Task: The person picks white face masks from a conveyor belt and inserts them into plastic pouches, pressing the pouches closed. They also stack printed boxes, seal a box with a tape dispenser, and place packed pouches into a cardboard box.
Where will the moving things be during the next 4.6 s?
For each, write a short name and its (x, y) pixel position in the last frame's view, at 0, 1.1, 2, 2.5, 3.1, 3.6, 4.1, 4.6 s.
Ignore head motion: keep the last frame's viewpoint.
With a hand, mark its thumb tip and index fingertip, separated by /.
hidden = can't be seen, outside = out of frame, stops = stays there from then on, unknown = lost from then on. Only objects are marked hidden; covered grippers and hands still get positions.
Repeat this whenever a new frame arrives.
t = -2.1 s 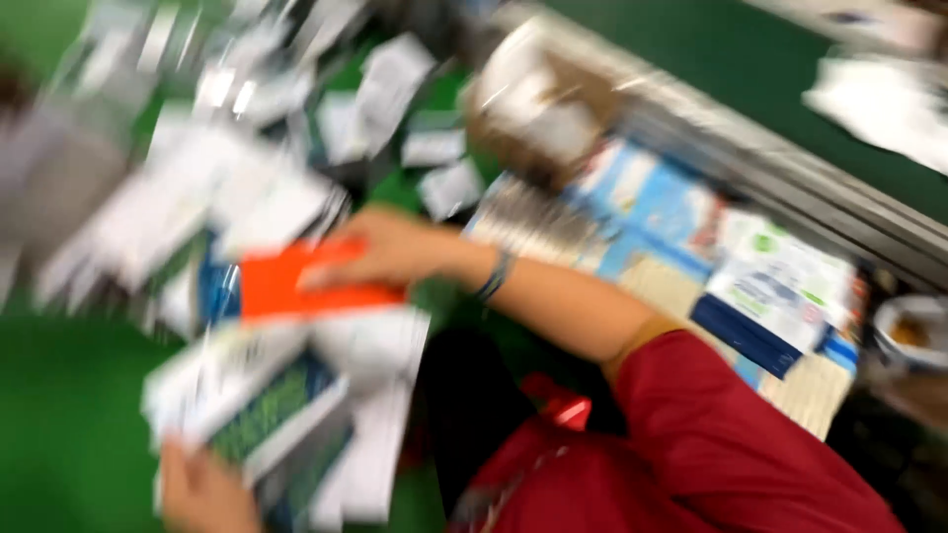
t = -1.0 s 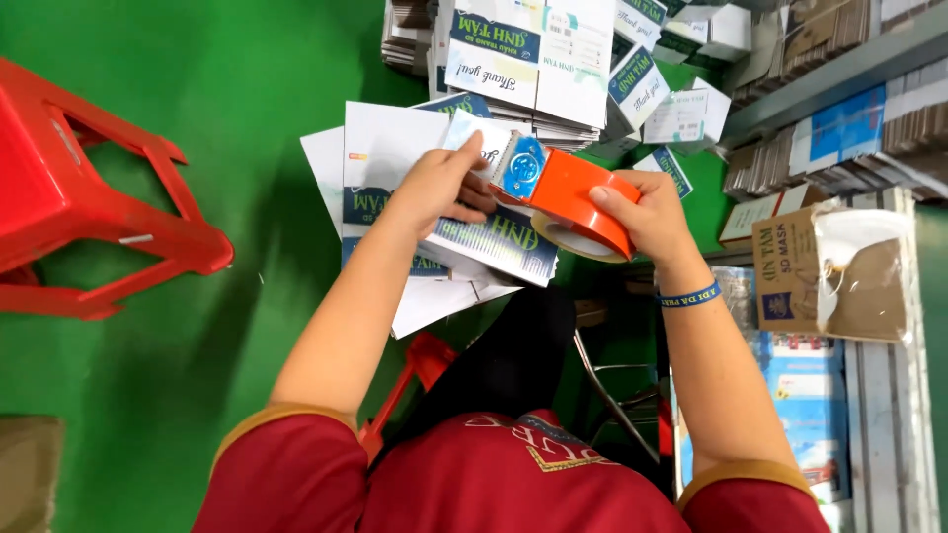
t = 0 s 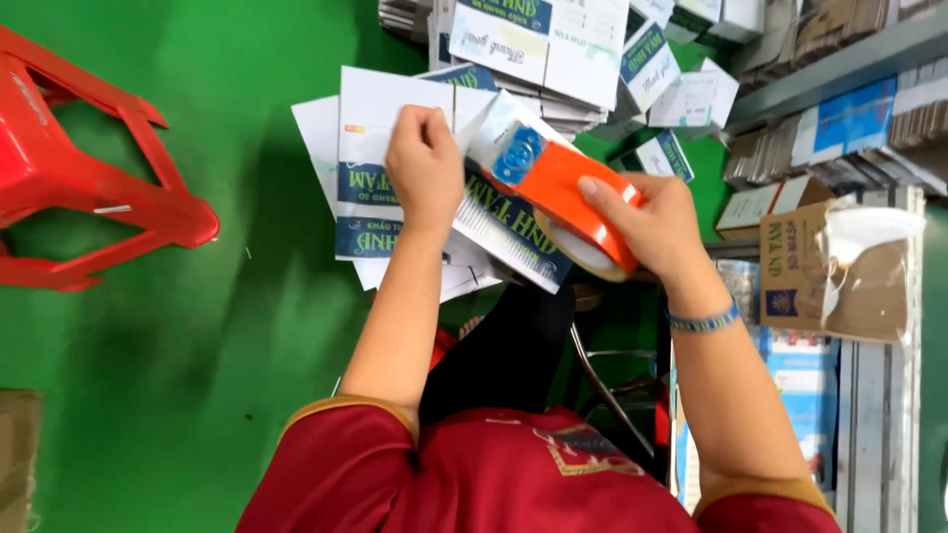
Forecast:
orange tape dispenser: (567, 195) (551, 208) (626, 309) (631, 239) (510, 110) stops
white and navy printed cardboard box: (518, 207) (533, 223) (594, 209) (602, 210) (505, 250) (474, 270) (469, 212) (459, 198)
left hand: (439, 116)/(437, 128) (430, 142)/(394, 89) (475, 178)/(449, 119) (456, 220)/(442, 160) (393, 246)/(390, 215) (395, 219)/(393, 184) (526, 257)/(526, 215) (496, 281)/(503, 231)
right hand: (586, 191)/(592, 202) (558, 178)/(594, 203) (640, 307)/(638, 316) (632, 223)/(632, 242) (559, 221)/(508, 211) (601, 187)/(569, 159) (536, 160)/(535, 161) (533, 125)/(533, 133)

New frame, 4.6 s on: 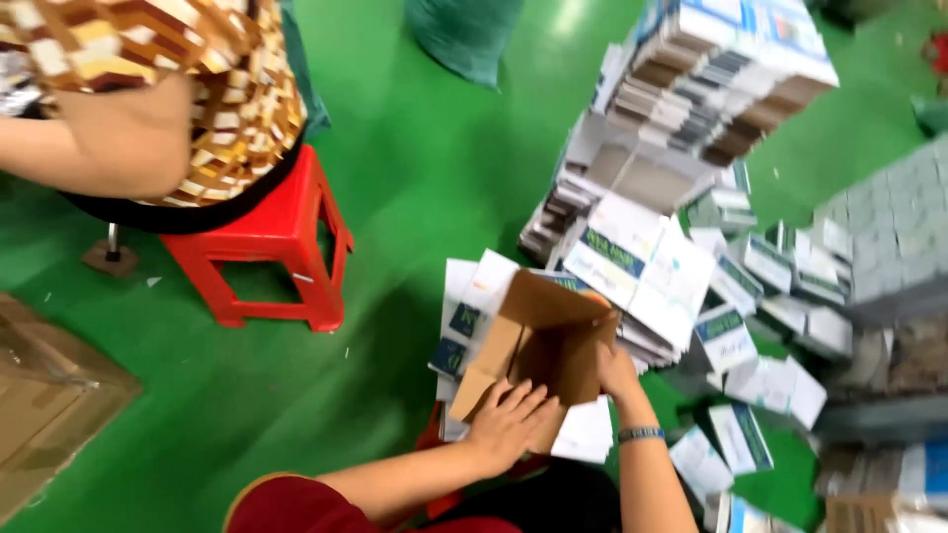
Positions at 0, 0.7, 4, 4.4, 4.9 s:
white and navy printed cardboard box: (536, 355) (536, 318) hidden hidden hidden
left hand: (537, 445)/(557, 401) (570, 414)/(559, 396) outside outside outside
right hand: (600, 343)/(598, 351) (599, 489)/(626, 474) outside outside outside

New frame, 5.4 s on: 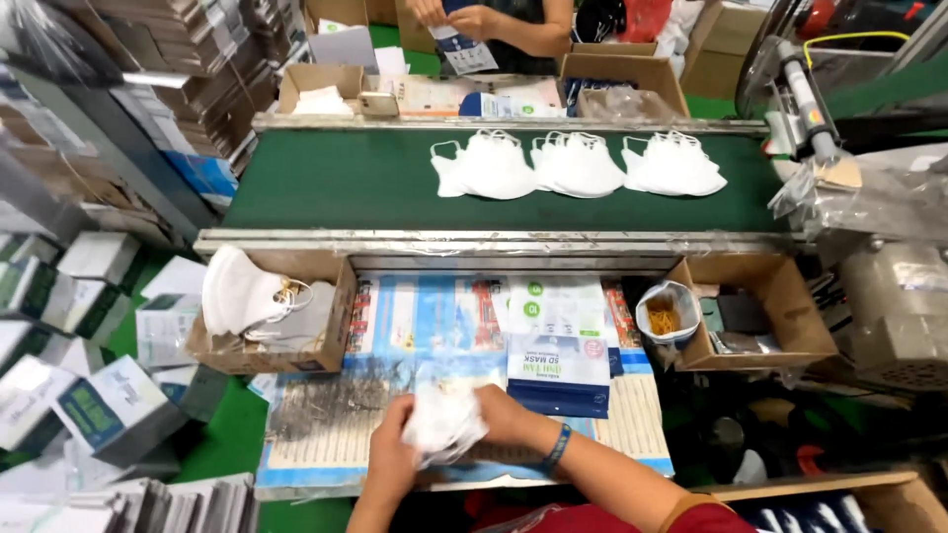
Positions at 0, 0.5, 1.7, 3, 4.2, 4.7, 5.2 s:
stack of white face masks: (444, 419) (430, 491) (563, 481) hidden hidden hidden hidden
white and navy plastic mask pouch: (558, 363) (552, 392) (559, 371) outside (441, 371) (402, 345) (402, 345)
stack of white face masks: (489, 166) (489, 166) (489, 166) (489, 166) (489, 166) (505, 156) (461, 226)
left hand: (433, 435)/(420, 406) (416, 490)/(427, 474) (542, 482)/(540, 439) outside/(543, 507) (425, 333)/(420, 314) (488, 168)/(458, 163) (453, 262)/(425, 206)
right hand: (460, 431)/(453, 408) (564, 406)/(556, 389) (546, 368)/(531, 363) outside/(495, 470) (536, 341)/(535, 313) (508, 201)/(538, 173) (497, 272)/(484, 236)

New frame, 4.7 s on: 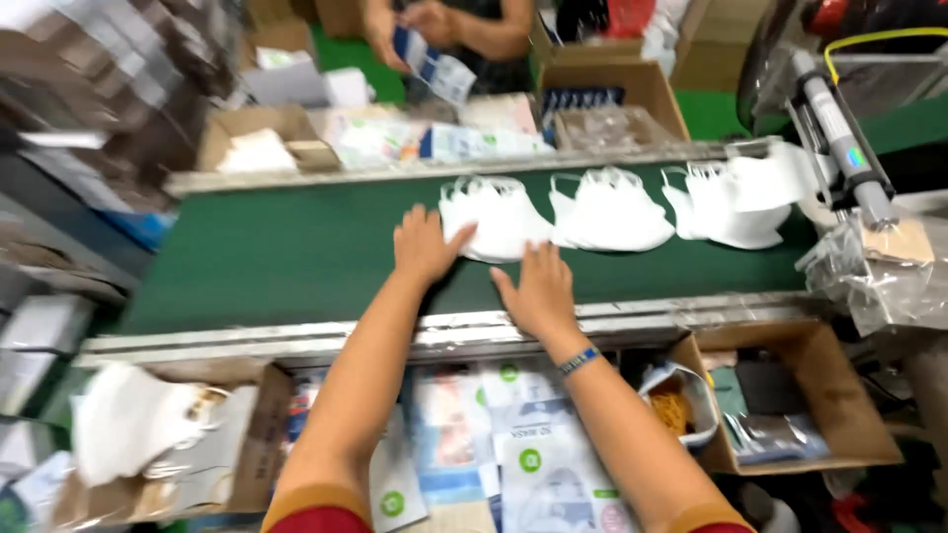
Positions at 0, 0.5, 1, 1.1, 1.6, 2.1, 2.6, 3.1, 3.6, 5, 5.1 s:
stack of white face masks: (493, 219) (423, 364) outside outside outside outside outside outside hidden hidden hidden
white and navy plastic mask pouch: (551, 481) (551, 481) (551, 481) (551, 481) (551, 481) outside outside outside outside outside outside
left hand: (474, 229)/(438, 220) (419, 383)/(384, 302) outside outside outside outside outside outside outside outside outside
right hand: (498, 272)/(534, 237) (481, 381)/(465, 329) outside outside outside outside outside outside outside outside outside

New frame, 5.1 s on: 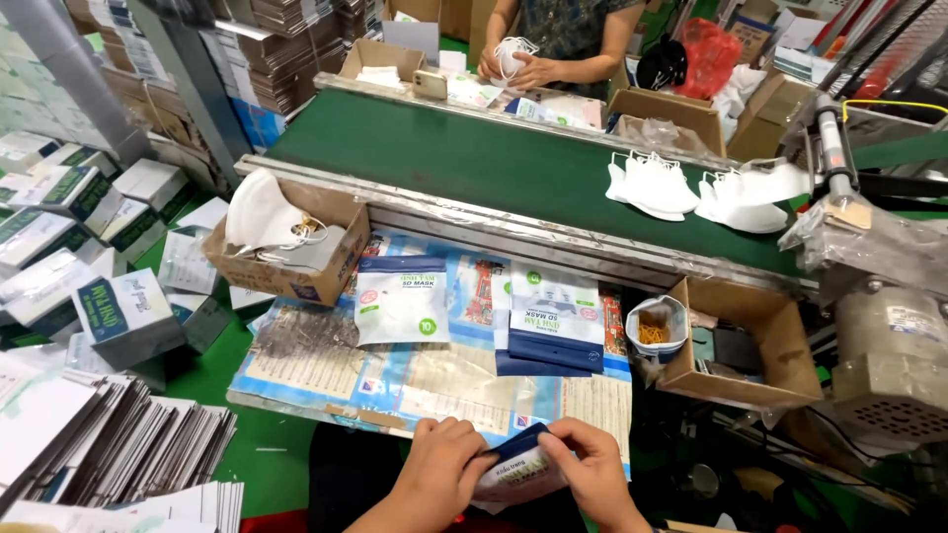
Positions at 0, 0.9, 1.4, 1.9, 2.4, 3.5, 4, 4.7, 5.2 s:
white and navy plastic mask pouch: (518, 469) (492, 419) (401, 290) (417, 284) stops
stack of white face masks: (652, 187) (652, 187) (652, 187) (652, 187) (601, 129) (506, 394) (500, 386) (539, 454) (523, 431)
white and navy plastic mask pouch: (555, 317) (555, 317) (555, 317) (555, 317) (555, 317) (555, 317) (555, 317) (540, 337) (555, 357)
left hand: (491, 460)/(484, 458) (447, 354)/(454, 346) (423, 316)/(425, 281) (530, 168)/(505, 163) (572, 167)/(549, 120) (482, 402)/(487, 369) (464, 411)/(472, 377) (528, 455)/(524, 424) (487, 421)/(494, 422)
right hand: (545, 442)/(543, 446) (567, 368)/(566, 382) (505, 290)/(516, 259) (567, 197)/(600, 182) (621, 173)/(617, 169) (494, 411)/(496, 378) (521, 411)/(512, 363) (543, 379)/(547, 372) (553, 387)/(540, 376)

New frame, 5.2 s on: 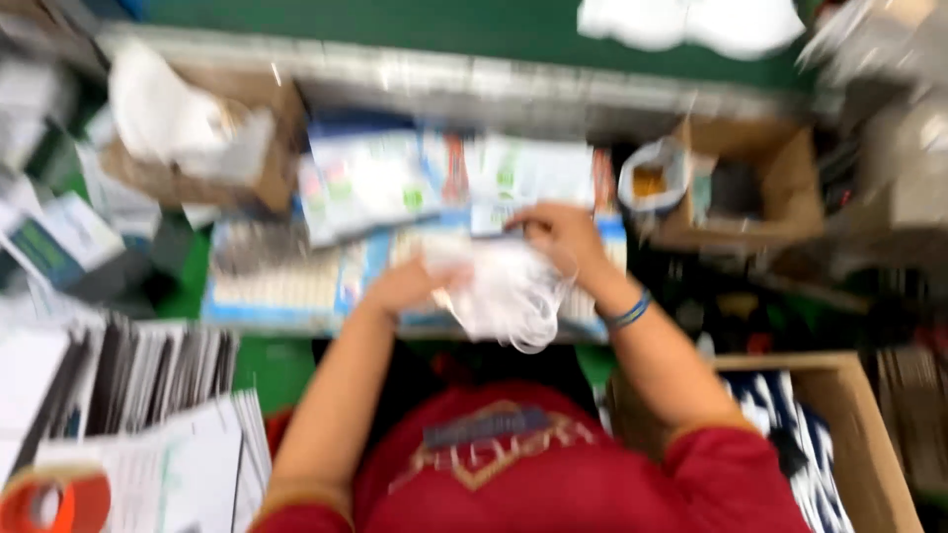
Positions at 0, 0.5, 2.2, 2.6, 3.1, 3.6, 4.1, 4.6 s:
stack of white face masks: (504, 292) (454, 272) hidden hidden hidden hidden hidden hidden
white and navy plastic mask pouch: (526, 200) (524, 242) (505, 299) (510, 307) (523, 301) (488, 283) (334, 143) (330, 127)
left hand: (464, 281)/(472, 279) (454, 263)/(458, 247) (477, 343)/(473, 320) (487, 311)/(482, 305) (488, 325)/(478, 325) (437, 266)/(435, 259) (381, 165)/(347, 127) (330, 200)/(330, 149)
right hand: (528, 234)/(512, 226) (467, 300)/(462, 248) (503, 316)/(491, 300) (521, 295)/(514, 291) (576, 280)/(568, 274) (578, 254)/(568, 261) (569, 263)/(557, 270) (526, 297)/(522, 295)

